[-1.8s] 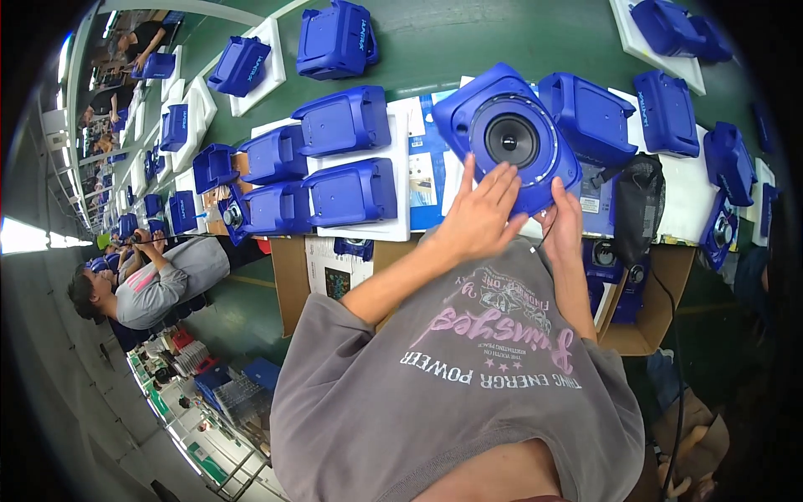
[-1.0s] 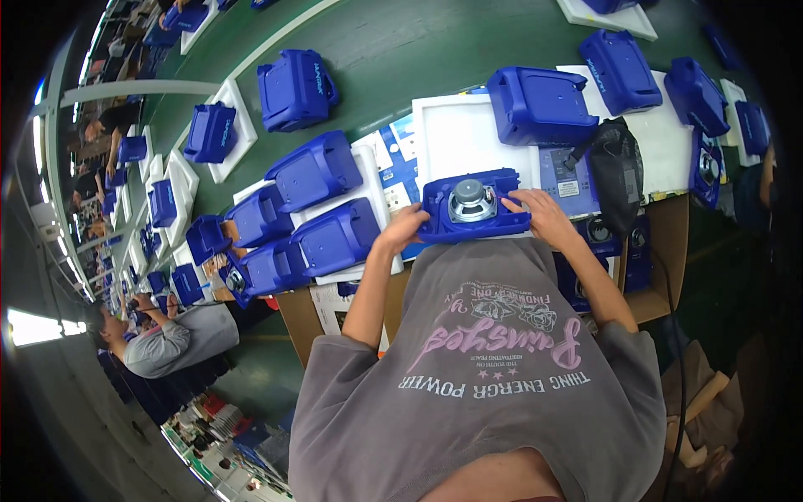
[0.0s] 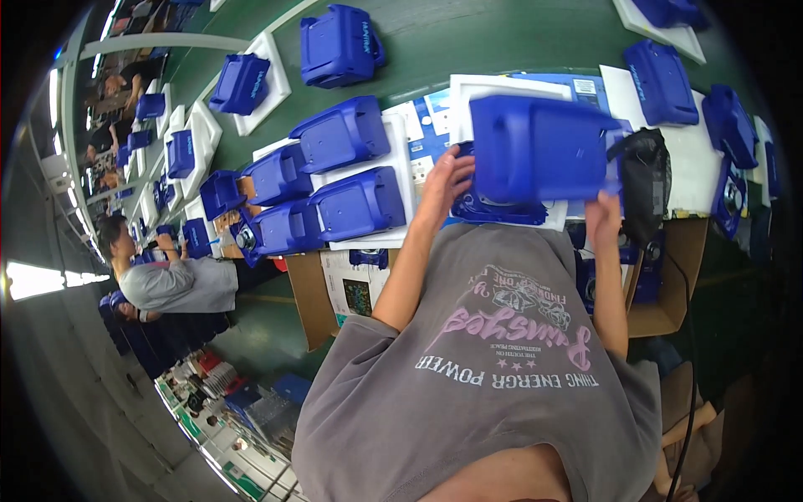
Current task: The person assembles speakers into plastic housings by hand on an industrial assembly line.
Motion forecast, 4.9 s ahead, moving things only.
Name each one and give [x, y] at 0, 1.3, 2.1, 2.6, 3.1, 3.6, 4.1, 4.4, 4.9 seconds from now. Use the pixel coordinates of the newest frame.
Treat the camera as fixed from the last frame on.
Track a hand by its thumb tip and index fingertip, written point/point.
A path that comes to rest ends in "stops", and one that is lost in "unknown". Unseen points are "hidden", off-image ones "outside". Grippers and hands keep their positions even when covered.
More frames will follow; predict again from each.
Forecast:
blue plastic speaker housing: [542, 148] [509, 179] [501, 180] [508, 168] [511, 162] [542, 17] outside outside outside
blue plastic speaker housing: [338, 46] [338, 46] [338, 46] [338, 46] [338, 46] [338, 46] [338, 46] outside [400, 33]
blue front panel with speaker: [376, 51] [376, 51] [376, 51] [376, 51] [376, 51] [376, 51] [376, 51] [376, 51] outside
left hand: [452, 159]/[459, 152] [465, 175]/[460, 164] [463, 188]/[452, 174] [455, 167]/[462, 173] [463, 163]/[466, 162] [493, 7]/[484, 13] outside [423, 28]/[405, 18] [415, 110]/[387, 97]
right hand: [601, 191]/[598, 168] [561, 219]/[561, 204] [534, 178]/[535, 156] [573, 174]/[553, 181] [570, 168]/[565, 160] [596, 21]/[581, 26] [532, 54]/[528, 54] [450, 41]/[452, 40] [483, 47]/[485, 50]

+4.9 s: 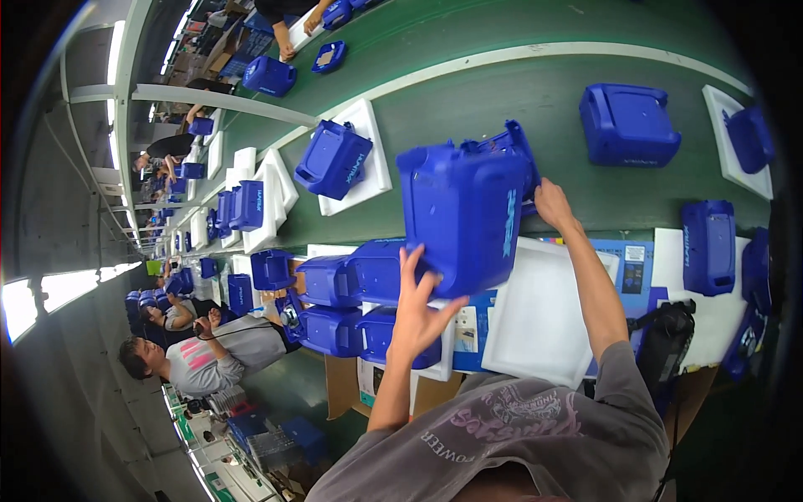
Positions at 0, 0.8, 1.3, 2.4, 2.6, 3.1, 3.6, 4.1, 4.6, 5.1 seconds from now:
blue plastic speaker housing: [462, 216] [667, 269] [643, 309] stops
blue front panel with speaker: [524, 169] [523, 322] [511, 327] [492, 348] [490, 347] [483, 338] [488, 324] [493, 318] [503, 319] [528, 342]
left hand: [464, 299]/[439, 283] [620, 320]/[633, 297] [573, 319]/[575, 293] [511, 346]/[511, 337] [510, 344]/[509, 339] [508, 324]/[513, 324] [553, 337]/[556, 318] [442, 274]/[454, 269] [471, 286]/[458, 270] [465, 329]/[479, 294]
right hand: [541, 188]/[543, 188] [527, 355]/[528, 346] [558, 330]/[568, 311] [521, 347]/[522, 341] [523, 343]/[522, 338] [526, 366]/[516, 340] [523, 344]/[525, 326] [515, 335]/[520, 320] [522, 340]/[532, 326] [578, 340]/[561, 331]

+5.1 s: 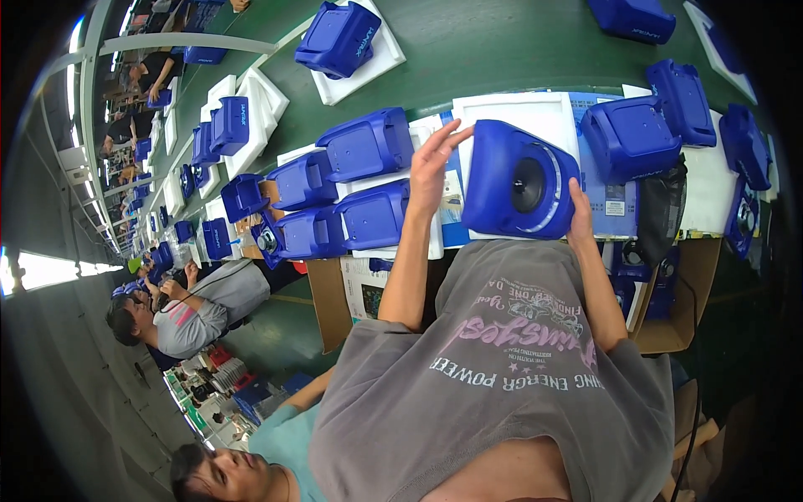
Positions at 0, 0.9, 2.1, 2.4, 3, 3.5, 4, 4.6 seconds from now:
blue plastic speaker housing: [630, 138] [630, 138] [630, 138] [630, 138] [629, 136] [620, 131] [494, 169] [508, 177]
blue front panel with speaker: [521, 181] [525, 167] [527, 139] [521, 173] [516, 181] [515, 180] [515, 180] hidden
left hand: [453, 147]/[460, 122] [483, 143]/[496, 107] [465, 147]/[473, 134] [445, 141]/[478, 166] [476, 183]/[470, 157] [521, 162]/[530, 156] [443, 161]/[460, 154] [454, 173]/[458, 177]
right hand: [573, 180]/[552, 179] [570, 173]/[547, 170] [574, 165]/[556, 160] [554, 205]/[552, 184] [613, 172]/[621, 152] [573, 166]/[592, 155] [563, 170]/[554, 170] [548, 181]/[537, 181]

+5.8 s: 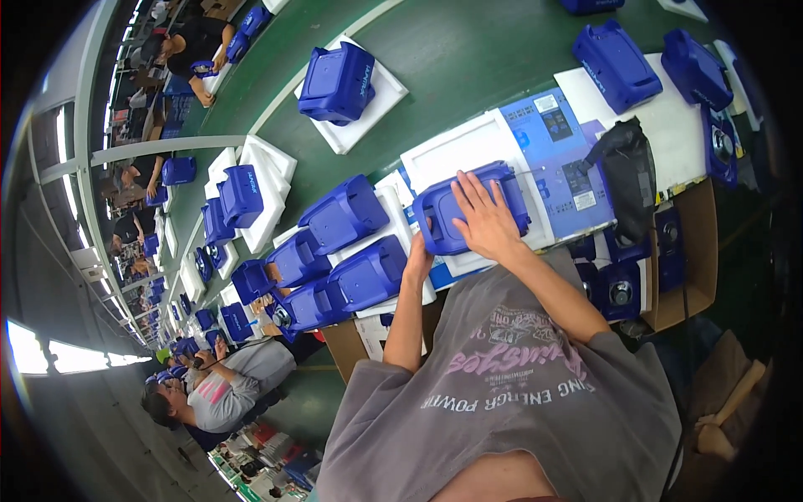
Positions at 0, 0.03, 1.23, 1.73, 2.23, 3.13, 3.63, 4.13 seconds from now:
blue plastic speaker housing: [469, 210] [469, 207] [487, 31] [493, 2] stops
blue plastic speaker housing: [617, 67] [617, 67] [617, 67] [617, 67] [617, 62] [646, 69] [637, 74] [637, 74]
blue plastic speaker housing: [336, 83] [336, 83] [336, 83] [336, 83] [336, 83] [336, 83] [336, 83] [364, 36]
blue front panel with speaker: hidden hidden hidden hidden hidden hidden [375, 111] [375, 84]
left hand: [426, 218]/[438, 215] [427, 219]/[439, 215] [456, 45]/[445, 56] [435, 81]/[446, 86] [362, 153]/[370, 150] [355, 155]/[360, 150] [366, 110]/[377, 109] [374, 93]/[382, 91]
right hand: [460, 216]/[456, 184] [460, 216]/[457, 184] [545, 31]/[539, 49] [588, 39]/[587, 19] [613, 68]/[620, 54] [625, 68]/[638, 56] [536, 69]/[539, 59] [377, 64]/[377, 49]

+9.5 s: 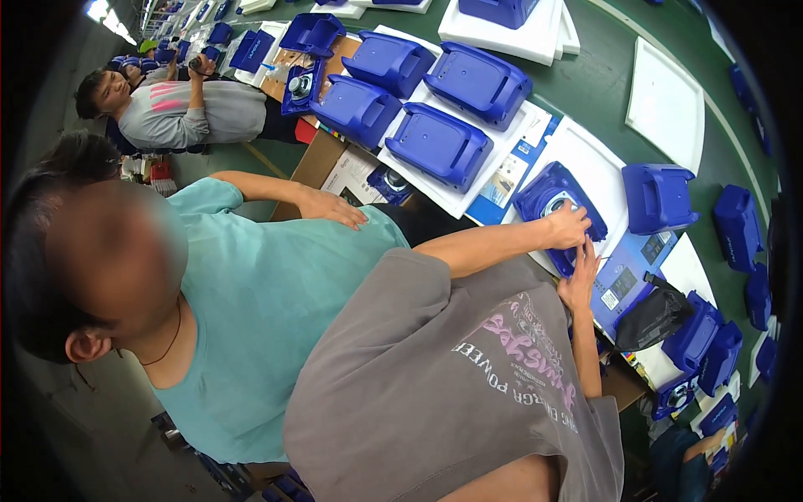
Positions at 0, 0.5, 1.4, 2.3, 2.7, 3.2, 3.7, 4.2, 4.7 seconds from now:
blue front panel with speaker: [561, 216] [572, 216] [599, 184] [579, 199] [580, 163] [580, 149] [568, 173] [622, 147] [598, 177]
left hand: [571, 242]/[570, 234] [592, 201]/[603, 195] [552, 133]/[554, 133] [554, 168]/[557, 139] [525, 105]/[532, 98] [530, 111]/[522, 89] [512, 63]/[514, 49] [597, 214]/[600, 172] [447, 17]/[457, 15]
right hand: [569, 278]/[581, 240] [578, 253]/[586, 246] [611, 223]/[613, 231] [579, 238]/[587, 240] [622, 196]/[605, 201] [615, 192]/[608, 209] [608, 206]/[595, 213] [642, 197]/[626, 192] [627, 218]/[610, 220]

